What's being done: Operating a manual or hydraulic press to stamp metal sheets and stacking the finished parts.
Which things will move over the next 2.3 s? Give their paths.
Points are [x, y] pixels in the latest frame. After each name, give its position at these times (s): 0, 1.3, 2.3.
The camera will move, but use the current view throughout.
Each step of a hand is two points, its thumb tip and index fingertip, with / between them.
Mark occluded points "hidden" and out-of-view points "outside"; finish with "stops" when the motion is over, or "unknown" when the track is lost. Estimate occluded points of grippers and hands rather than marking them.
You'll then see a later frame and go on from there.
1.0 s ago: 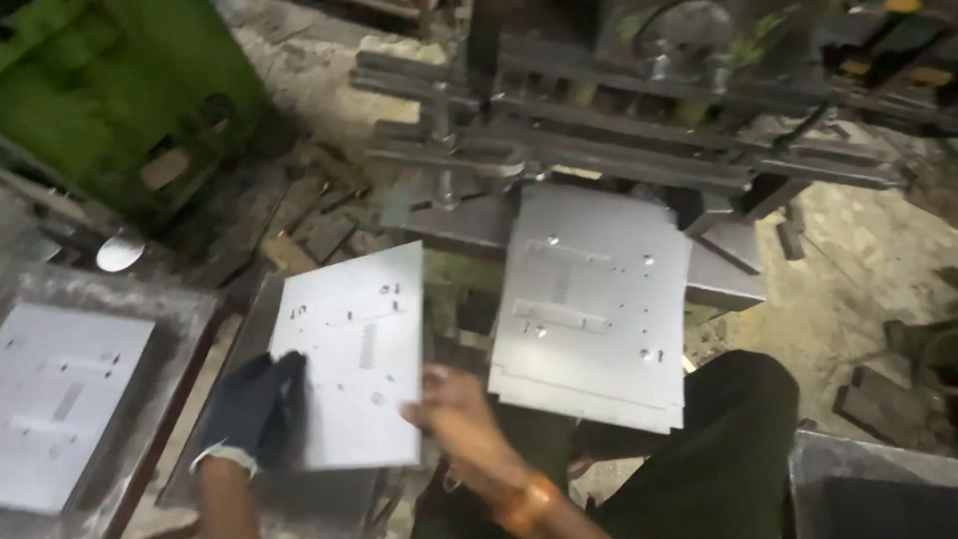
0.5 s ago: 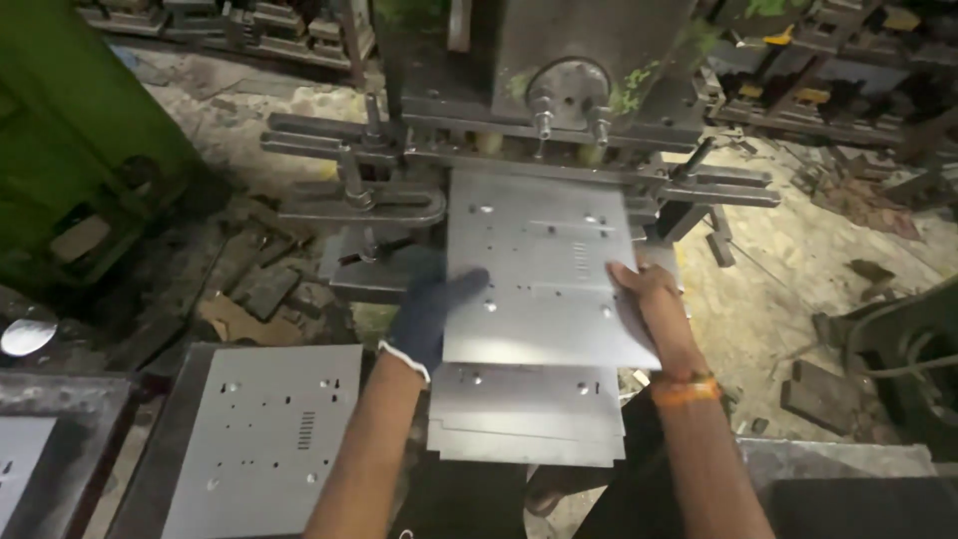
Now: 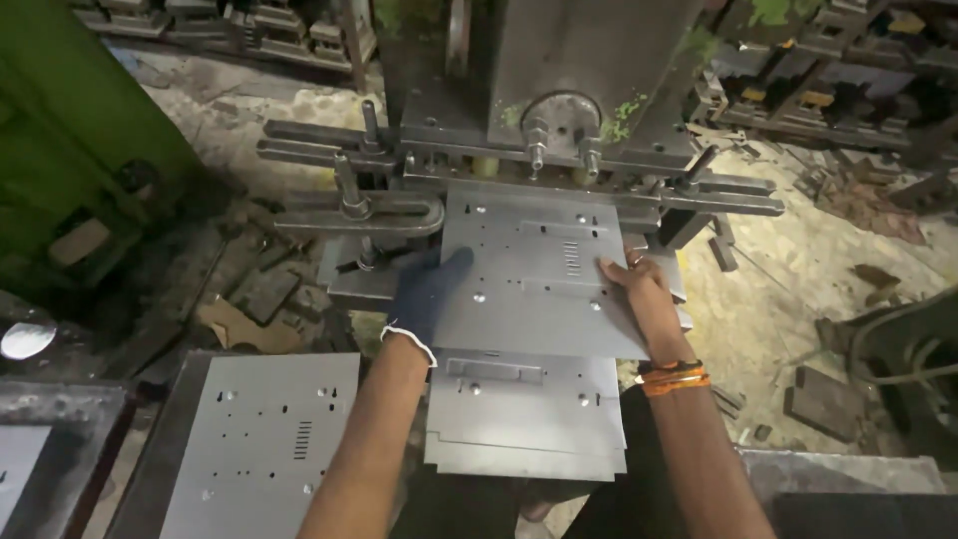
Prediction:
left hand: [465, 259]/[469, 253] [482, 252]/[489, 249] [352, 338]/[370, 335]
right hand: [604, 266]/[601, 262] [624, 264]/[614, 252] [616, 277]/[610, 269]

